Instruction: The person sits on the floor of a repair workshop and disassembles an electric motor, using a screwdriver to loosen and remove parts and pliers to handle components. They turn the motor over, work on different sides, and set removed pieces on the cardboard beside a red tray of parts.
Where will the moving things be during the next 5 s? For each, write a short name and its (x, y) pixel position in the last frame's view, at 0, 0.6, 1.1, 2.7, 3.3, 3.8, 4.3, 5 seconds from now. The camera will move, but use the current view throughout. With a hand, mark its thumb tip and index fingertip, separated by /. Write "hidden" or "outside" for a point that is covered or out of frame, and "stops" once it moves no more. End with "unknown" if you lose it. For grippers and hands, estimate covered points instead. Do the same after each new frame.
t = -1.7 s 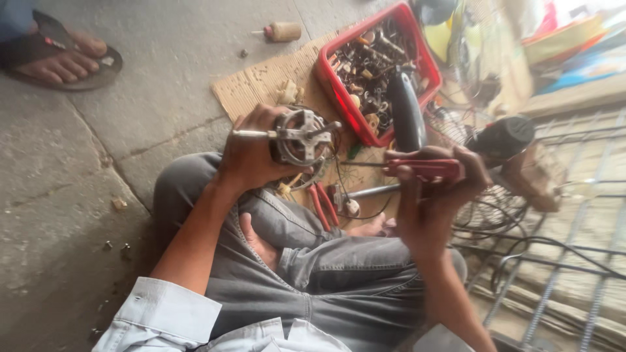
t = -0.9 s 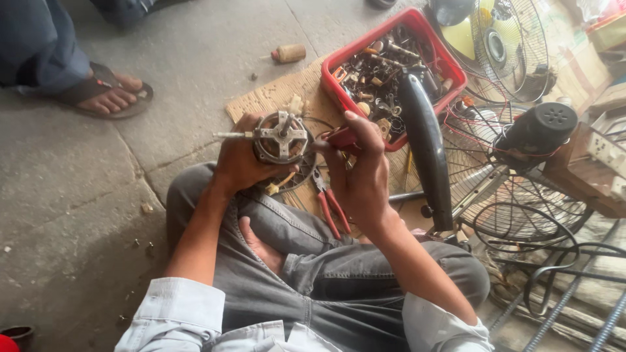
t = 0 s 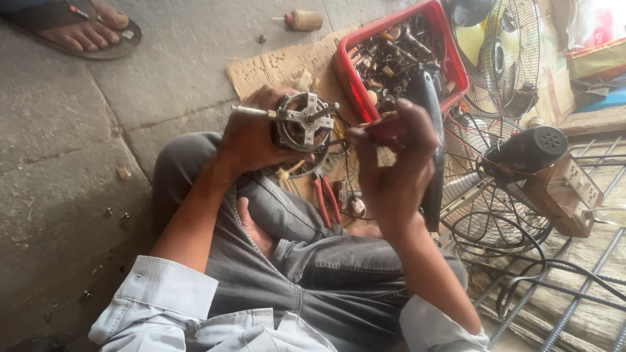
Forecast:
electric fan motor: (303, 122) (300, 122) (295, 120) (329, 146) (358, 183) (365, 173) (367, 188) (316, 143)
red-handled screwdriver: (372, 133) (350, 160) (353, 166) (325, 194) hidden hidden hidden (320, 192)
red-handled pliers: (324, 194) (324, 194) (324, 194) (324, 194) (324, 194) hidden hidden (370, 172)
left hand: (313, 160)/(299, 96) (314, 155)/(289, 96) (313, 138)/(286, 89) (337, 122)/(325, 107) (404, 140)/(391, 128) (439, 157)/(427, 120) (419, 147)/(396, 133) (303, 111)/(302, 114)
right hand: (355, 129)/(399, 105) (394, 161)/(371, 147) (383, 155)/(359, 142) (338, 208)/(337, 193) (330, 191)/(336, 191) unknown

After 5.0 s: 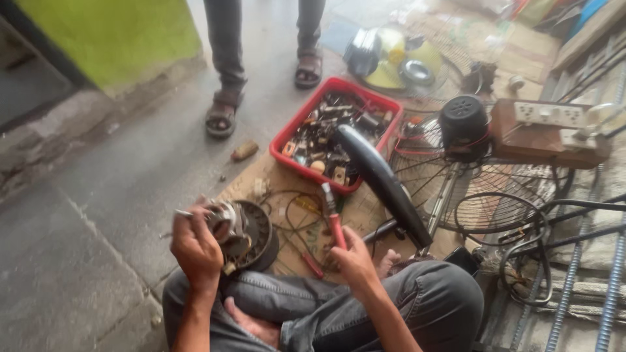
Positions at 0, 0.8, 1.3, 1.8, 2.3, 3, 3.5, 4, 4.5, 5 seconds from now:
electric fan motor: (223, 223) (224, 246) (237, 234) (204, 239) (113, 275) (126, 287) (134, 280) (146, 284) (182, 254) (223, 232)
red-handled pliers: (334, 217) (354, 254) (279, 273) (300, 267) (256, 275) (264, 310) (262, 294) (255, 330) (312, 222) (336, 212)
left hand: (192, 210)/(203, 211) (171, 242)/(201, 220) (193, 240)/(211, 224) (140, 244)/(168, 238) outside/(34, 280) outside/(43, 268) (28, 270)/(67, 270) (53, 257)/(91, 257) (121, 197)/(146, 210) (210, 176)/(220, 192)
right hand: (331, 249)/(328, 229) (308, 262)/(318, 248) (283, 295)/(266, 271) (290, 291)/(296, 262) (262, 307)/(256, 290) (274, 342)/(255, 327) (267, 323)/(256, 289) (280, 338)/(256, 351) (309, 253)/(303, 248) (325, 236)/(320, 232)

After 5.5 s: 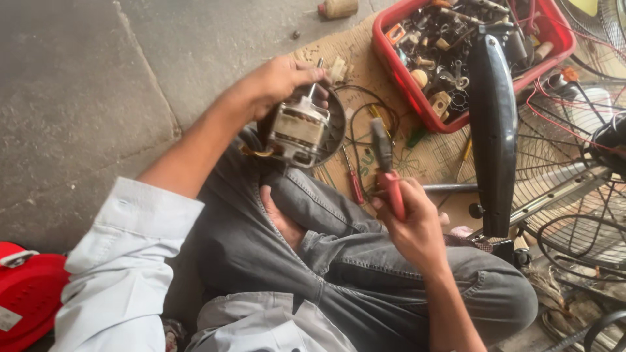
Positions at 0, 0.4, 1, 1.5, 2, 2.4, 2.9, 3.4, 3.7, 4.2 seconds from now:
red-handled pliers: (388, 174) (418, 185) (370, 165) (366, 168) (361, 170) (380, 168) (403, 147) (361, 177) (362, 189) (362, 189)
left hand: (332, 70)/(338, 84) (331, 74)/(342, 79) (343, 88)/(333, 80) (328, 86)/(333, 86) (326, 87)/(331, 89) (331, 88)/(334, 92) (328, 84)/(325, 78) (320, 193)/(266, 165) (325, 151)/(255, 130) (310, 147)/(249, 97)
right hand: (373, 204)/(383, 193) (385, 183)/(419, 159) (368, 186)/(380, 172) (367, 198)/(380, 181) (365, 199)/(373, 168) (374, 173)/(380, 159) (384, 178)/(400, 153) (364, 194)/(370, 163) (366, 144)/(367, 107) (340, 103)/(333, 95)

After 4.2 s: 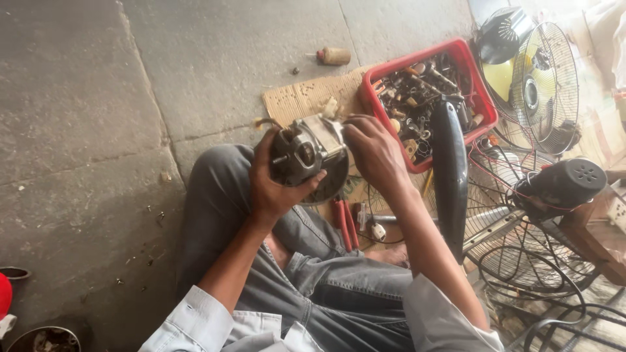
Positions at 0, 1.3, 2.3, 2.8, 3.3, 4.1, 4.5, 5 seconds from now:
electric fan motor: (308, 149) (291, 140) (256, 133) (248, 129) (238, 119) (258, 133) (262, 135) (263, 136)
red-handled pliers: (347, 219) (347, 219) (347, 219) (347, 219) (339, 209) (416, 182) (469, 120) (316, 125)
left hand: (323, 174)/(279, 124) (270, 150)/(279, 101) (234, 157)/(240, 93) (192, 121)/(247, 97) (181, 105)/(240, 90) (203, 109)/(270, 103) (209, 113)/(279, 112) (211, 109)/(280, 108)
right hand: (350, 140)/(344, 133) (318, 183)/(317, 188) (288, 187)/(292, 177) (307, 191)/(282, 201) (322, 212)/(342, 192) (386, 196)/(403, 183) (381, 108)/(397, 104) (340, 113)/(352, 109)

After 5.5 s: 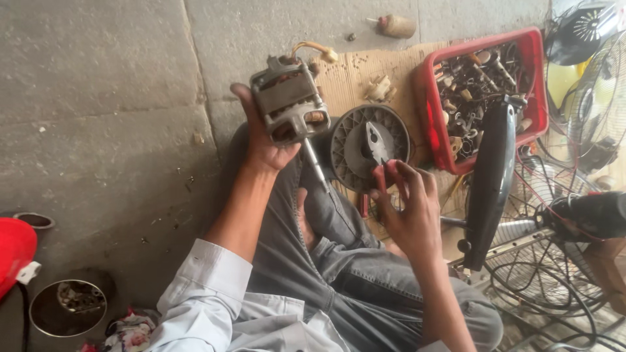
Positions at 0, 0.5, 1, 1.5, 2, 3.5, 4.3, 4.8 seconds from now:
electric fan motor: (291, 101) (304, 115) (301, 121) (298, 113) (299, 113) (368, 140) (403, 166) (380, 160)
red-handled pliers: (382, 163) (385, 172) (385, 172) (385, 172) (385, 172) (454, 191) (459, 197) (426, 201)
left hand: (228, 80)/(300, 62) (257, 107)/(301, 70) (256, 119)/(300, 77) (253, 115)/(294, 71) (248, 112)/(291, 69) (373, 175)/(330, 112) (415, 179)/(414, 150) (373, 202)/(368, 130)
right hand: (378, 190)/(403, 159) (333, 186)/(339, 171) (334, 186)/(318, 184) (334, 183)/(324, 175) (330, 182)/(336, 166) (415, 212)/(442, 193) (421, 211)/(434, 201) (393, 206)/(429, 194)

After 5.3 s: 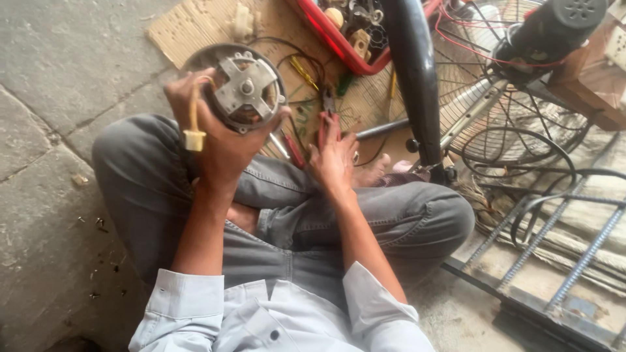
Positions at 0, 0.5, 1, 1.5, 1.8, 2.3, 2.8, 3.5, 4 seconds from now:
electric fan motor: (245, 91) (222, 85) (225, 88) (231, 90) (233, 88) (186, 75) (249, 117) (229, 97) (233, 90)
red-handled screwdriver: (291, 147) (298, 131) (432, 41) (343, 101) (350, 94) (296, 145) (312, 161) (290, 95) (315, 101)
red-handled pliers: (329, 117) (312, 112) stops
left hand: (297, 105)/(210, 58) (275, 134)/(201, 51) (276, 132)/(213, 61) (276, 135)/(212, 69) (275, 131)/(192, 57) (207, 107)/(134, 62) (213, 92)/(263, 86) (177, 144)/(209, 147) (216, 59)/(190, 22)
right hand: (307, 139)/(327, 102) (298, 138)/(303, 123) (443, 58)/(500, 36) (339, 108)/(346, 99) (362, 96)/(370, 79) (288, 141)/(320, 104) (278, 140)/(275, 103) (255, 92)/(255, 59) (308, 115)/(306, 82)

